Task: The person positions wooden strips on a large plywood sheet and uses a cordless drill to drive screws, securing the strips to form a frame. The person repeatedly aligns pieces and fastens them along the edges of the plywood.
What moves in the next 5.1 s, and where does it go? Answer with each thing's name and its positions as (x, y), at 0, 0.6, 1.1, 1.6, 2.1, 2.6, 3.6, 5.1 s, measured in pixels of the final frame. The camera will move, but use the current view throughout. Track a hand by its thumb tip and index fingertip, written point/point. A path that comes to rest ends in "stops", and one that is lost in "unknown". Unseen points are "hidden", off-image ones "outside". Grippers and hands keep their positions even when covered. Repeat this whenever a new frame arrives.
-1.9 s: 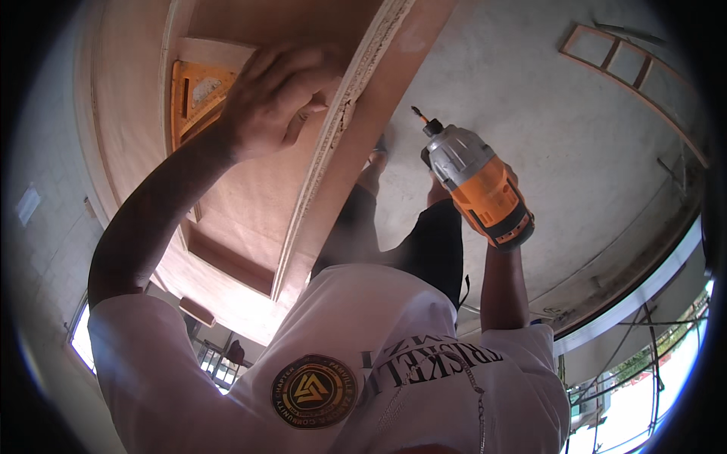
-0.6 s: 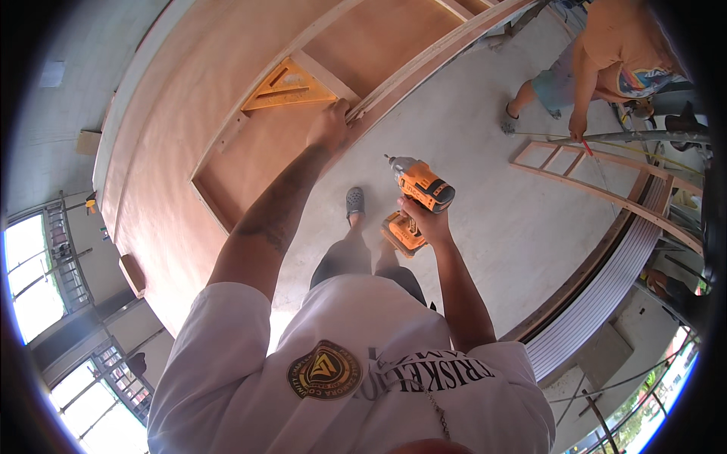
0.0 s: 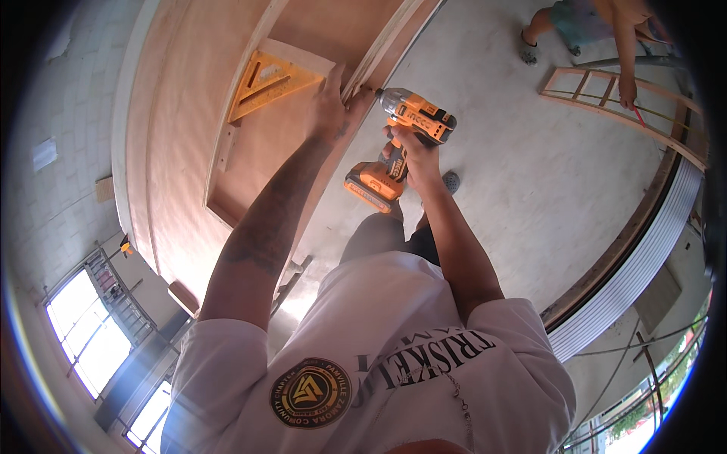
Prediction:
left hand: (364, 93)/(342, 65) (367, 94)/(343, 65) (368, 93)/(345, 66) (368, 94)/(344, 67) (369, 94)/(344, 65) (368, 94)/(342, 66) (346, 106)/(354, 83) (344, 95)/(344, 84)
right hand: (395, 128)/(396, 117) (385, 132)/(390, 121) (384, 131)/(388, 121) (386, 132)/(386, 118) (388, 132)/(387, 116) (389, 133)/(389, 118) (385, 131)/(387, 120) (381, 133)/(381, 125)

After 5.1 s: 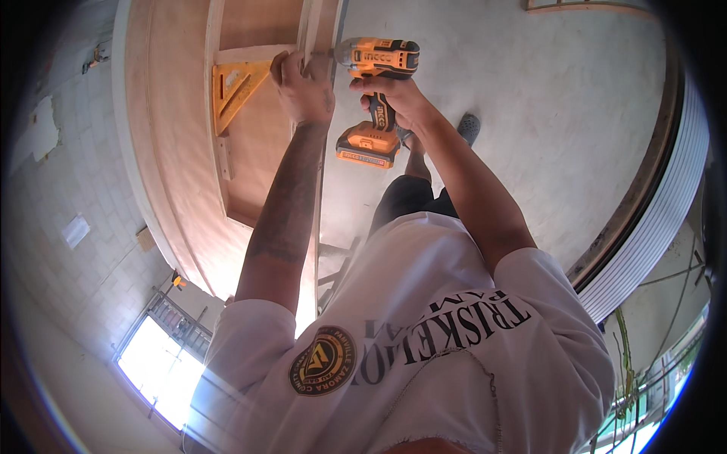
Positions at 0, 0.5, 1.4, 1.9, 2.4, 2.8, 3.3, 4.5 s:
orange cordless drill: (379, 74) (378, 70) (365, 50) (343, 13) (322, 22) (361, 7) (460, 90) (386, 61)
left hand: (309, 64)/(304, 54) (310, 60)/(306, 52) (320, 64)/(315, 55) (328, 60)/(324, 49) (333, 57)/(328, 45) (332, 54)/(322, 48) (344, 59)/(339, 58) (313, 60)/(275, 28)
right hand: (356, 85)/(356, 77) (357, 83)/(356, 74) (355, 76)/(357, 64) (347, 44)/(348, 33) (340, 34)/(342, 28) (378, 39)/(382, 28) (459, 112)/(464, 105) (361, 74)/(363, 64)

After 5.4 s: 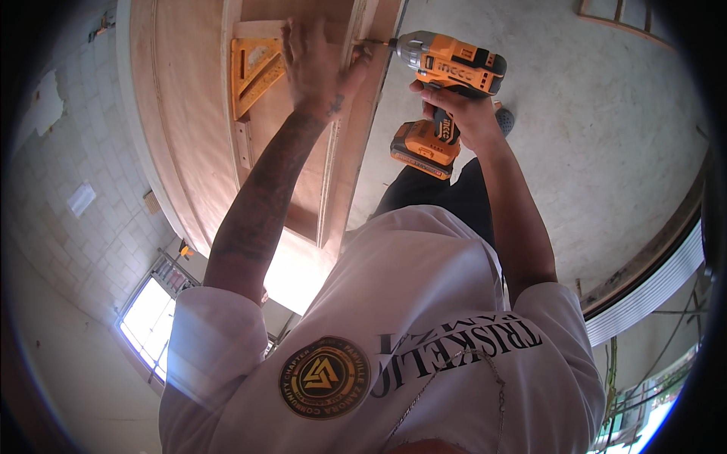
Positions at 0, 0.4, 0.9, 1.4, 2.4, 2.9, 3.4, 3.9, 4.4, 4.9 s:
orange cordless drill: (450, 75) (452, 76) (449, 75) (449, 72) (476, 81) (549, 135) (551, 136) (563, 134) (587, 148) (600, 120)
orange speed square: (253, 69) (253, 69) (253, 69) (253, 69) (253, 69) (253, 69) (253, 69) (253, 69) (266, 61) (294, 54)
left hand: (366, 57)/(320, 14) (368, 58)/(322, 12) (367, 59)/(323, 12) (365, 59)/(323, 12) (363, 49)/(322, 11) (388, 41)/(355, 25) (391, 37)/(367, 16) (420, 110)/(403, 70) (292, 72)/(279, 65) (272, 62)/(266, 67)
right hand: (424, 92)/(423, 76) (425, 96)/(424, 81) (424, 97)/(420, 77) (421, 93)/(419, 77) (453, 110)/(451, 86) (532, 161)/(533, 136) (536, 159)/(534, 139) (549, 159)/(548, 141) (572, 167)/(574, 160) (590, 138)/(590, 127)

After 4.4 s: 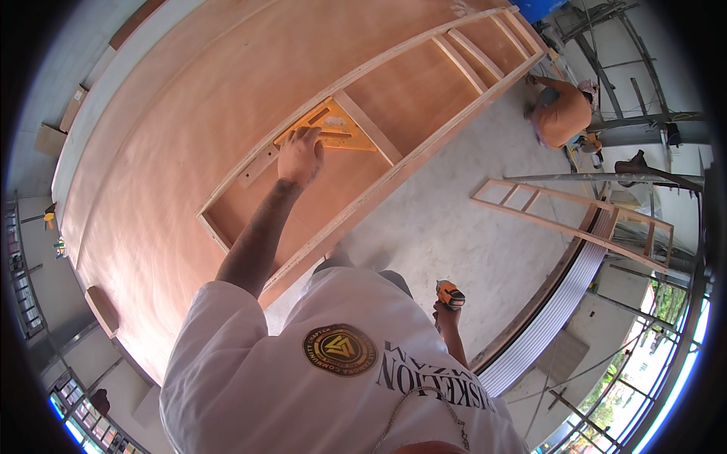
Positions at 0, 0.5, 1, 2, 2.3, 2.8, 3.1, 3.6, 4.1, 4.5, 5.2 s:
orange cordless drill: (450, 296) (464, 282) (482, 229) (522, 169) (526, 148) (530, 130) (524, 123) (531, 157) (530, 168) (530, 174) (522, 189)
orange speed square: (333, 128) (332, 128) (336, 127) (446, 55) (431, 60) (428, 49) (450, 41) (443, 44) (436, 48) stops
left hand: (322, 144)/(319, 128) (305, 113)/(295, 109) (318, 127)/(293, 108) (423, 50)/(416, 48) (422, 70)/(403, 60) (431, 59)/(402, 55) (427, 26)/(403, 18) outside outside outside outside
right hand: (435, 304)/(438, 300) (452, 291)/(455, 284) (476, 237)/(477, 237) (517, 177)/(518, 176) (524, 158)/(524, 156) (531, 140)/(530, 138) (523, 132)/(521, 131) (528, 167)/(528, 163) (526, 177)/(526, 175) (526, 184)/(526, 181) (516, 197)/(518, 194)

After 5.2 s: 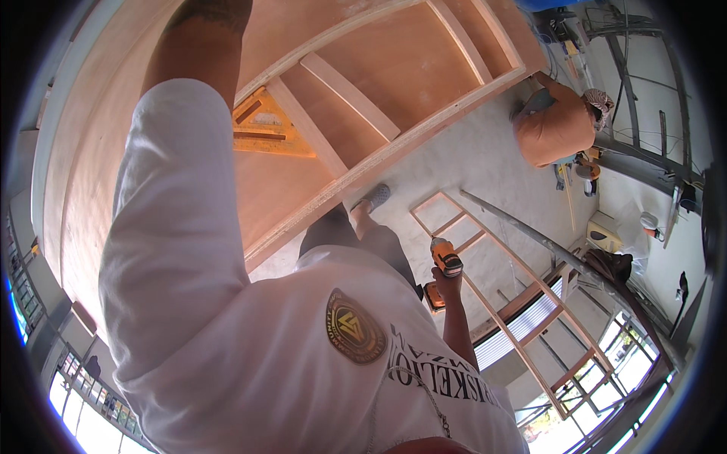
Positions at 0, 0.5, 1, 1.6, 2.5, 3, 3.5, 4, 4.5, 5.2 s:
orange cordless drill: (445, 260) (441, 246) (427, 278) (426, 269) (384, 229) stops
long black screw: hidden hidden (377, 262) (390, 254) (350, 185) (350, 183) (344, 177) stops
left hand: outside (320, 107)/(323, 101) (370, 267)/(374, 262) (386, 251)/(388, 253) (358, 191)/(361, 197) (358, 191)/(360, 195) (342, 208)/(340, 208) (278, 97)/(275, 57) (256, 86)/(268, 62) (326, 141)/(326, 127)
right hand: (432, 271)/(440, 263) (428, 260)/(434, 248) (408, 295)/(411, 278) (406, 281)/(408, 269) (363, 231)/(362, 207) (380, 216)/(365, 202) (381, 220)/(373, 201) (382, 224)/(377, 203) (378, 226)/(375, 206) (376, 229)/(373, 208)

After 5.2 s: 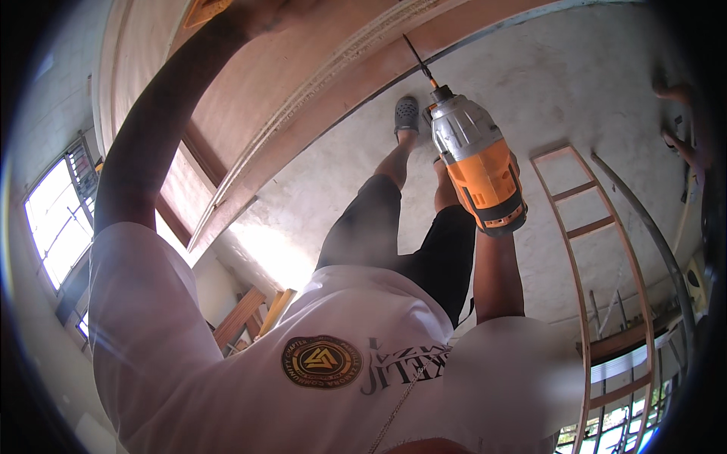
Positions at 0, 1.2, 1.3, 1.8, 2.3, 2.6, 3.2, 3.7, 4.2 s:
right hand: (463, 153)/(465, 117) (462, 160)/(468, 124) (461, 160)/(468, 123) (459, 160)/(466, 124) (453, 159)/(461, 124) (452, 163)/(461, 127) (448, 164)/(457, 128) (447, 163)/(458, 129) (447, 156)/(459, 121)

